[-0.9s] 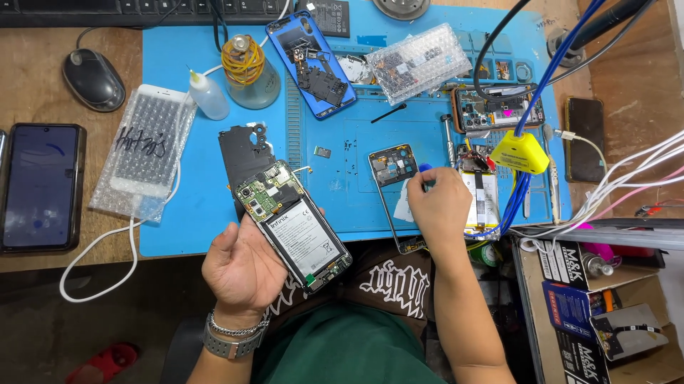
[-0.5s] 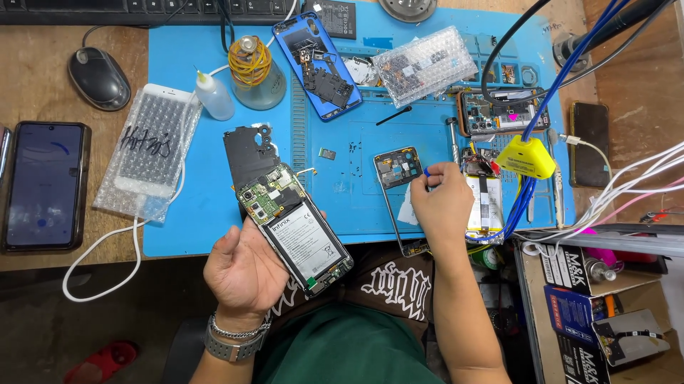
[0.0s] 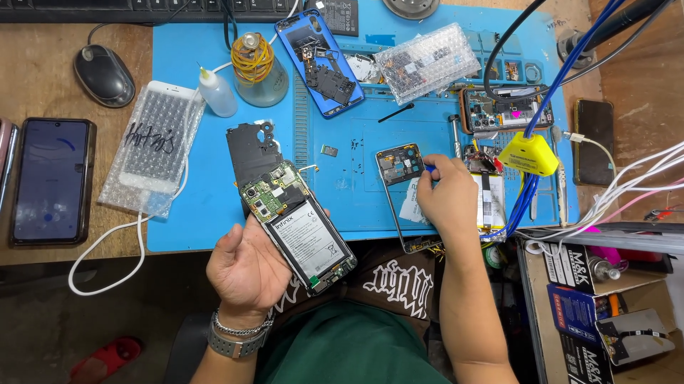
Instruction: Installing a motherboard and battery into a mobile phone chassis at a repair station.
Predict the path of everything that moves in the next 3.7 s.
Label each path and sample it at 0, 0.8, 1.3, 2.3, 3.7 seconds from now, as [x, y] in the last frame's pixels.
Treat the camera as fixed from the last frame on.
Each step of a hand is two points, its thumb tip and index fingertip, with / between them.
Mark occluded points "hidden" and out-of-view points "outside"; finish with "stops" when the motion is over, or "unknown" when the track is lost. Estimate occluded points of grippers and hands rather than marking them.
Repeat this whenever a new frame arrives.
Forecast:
opened phone with green motherboard and battery: [297, 227] [306, 231] [313, 231] [358, 210] [356, 206]
empty phone chassis frame: [408, 197] [408, 197] [406, 198] [406, 198] [379, 195]
left hand: [235, 223]/[276, 178] [245, 229]/[286, 180] [257, 225]/[297, 180] [331, 191]/[350, 171] [319, 186]/[351, 165]
right hand: [428, 175]/[424, 162] [469, 183]/[464, 167] [433, 210]/[438, 205] [435, 206]/[430, 204] [381, 227]/[384, 218]

